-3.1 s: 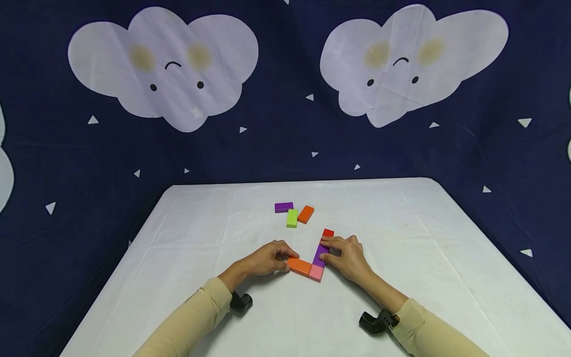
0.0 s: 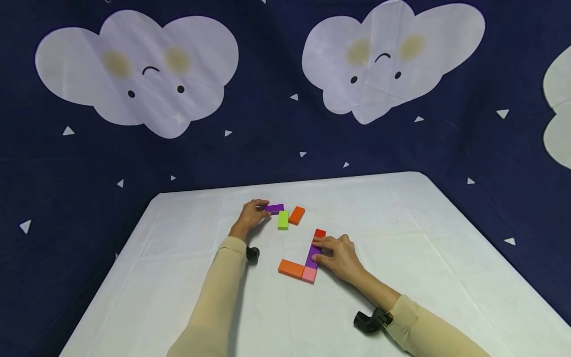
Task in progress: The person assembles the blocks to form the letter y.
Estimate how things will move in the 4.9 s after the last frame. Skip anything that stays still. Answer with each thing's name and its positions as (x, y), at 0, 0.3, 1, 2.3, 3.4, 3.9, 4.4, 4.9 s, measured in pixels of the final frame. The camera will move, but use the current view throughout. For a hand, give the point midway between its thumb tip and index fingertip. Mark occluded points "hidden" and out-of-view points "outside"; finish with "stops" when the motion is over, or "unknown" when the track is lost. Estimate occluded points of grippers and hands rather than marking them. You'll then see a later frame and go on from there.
purple block: (275, 209) (275, 209) (268, 210) (265, 238) (266, 260) stops
left hand: (270, 208) (270, 209) (263, 209) (259, 236) (261, 258) stops

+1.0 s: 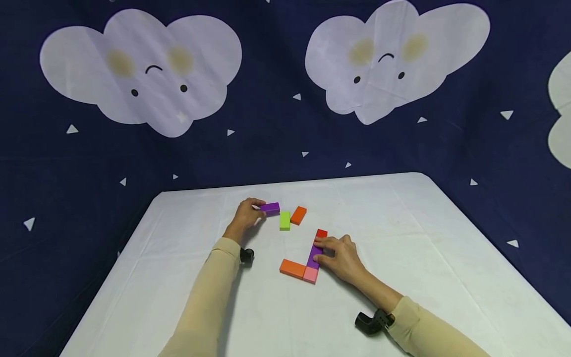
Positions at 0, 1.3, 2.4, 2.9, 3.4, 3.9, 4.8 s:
purple block: (269, 209) (267, 238) (268, 259) stops
left hand: (265, 209) (261, 235) (263, 257) stops

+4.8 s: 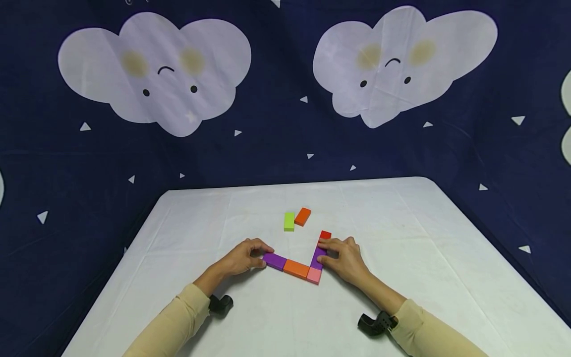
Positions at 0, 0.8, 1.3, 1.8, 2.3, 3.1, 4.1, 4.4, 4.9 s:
lime green block: (289, 221) (289, 221) (289, 221) (290, 221) (289, 221) (278, 220) (297, 267) (304, 288) (307, 301)
left hand: (270, 259) (278, 225) (289, 217) (290, 220) (290, 221) (279, 220) (298, 269) (306, 290) (309, 302)

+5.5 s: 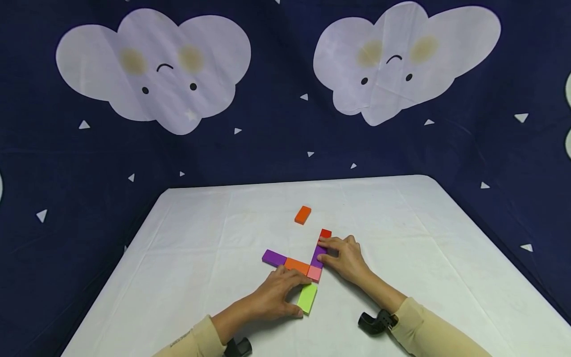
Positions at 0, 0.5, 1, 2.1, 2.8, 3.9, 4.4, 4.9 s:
left hand: (309, 300) (307, 299) (306, 300) (308, 296) (307, 293) (303, 218) stops

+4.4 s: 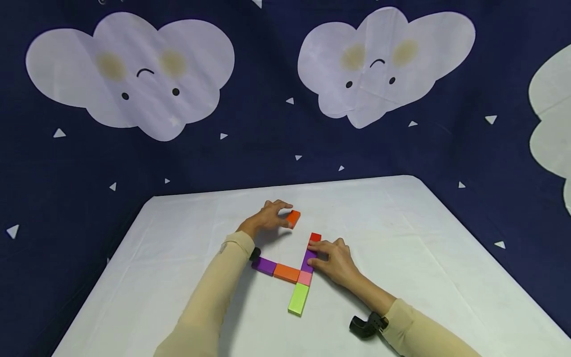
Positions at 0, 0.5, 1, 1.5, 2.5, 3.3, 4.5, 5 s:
orange block: (293, 219) (292, 220) (290, 223) (289, 216) (284, 254) (283, 326) (283, 336) (283, 337)
left hand: (293, 217) (294, 221) (291, 224) (290, 218) (286, 254) (285, 327) (285, 336) (284, 337)

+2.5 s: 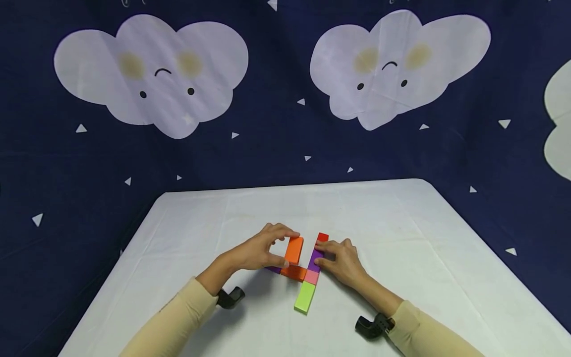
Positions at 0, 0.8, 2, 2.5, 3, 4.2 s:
orange block: (294, 251) (291, 321) (291, 332) (291, 332) (291, 332) (294, 326)
left hand: (295, 252) (292, 323) (292, 332) (291, 332) (291, 333) (294, 328)

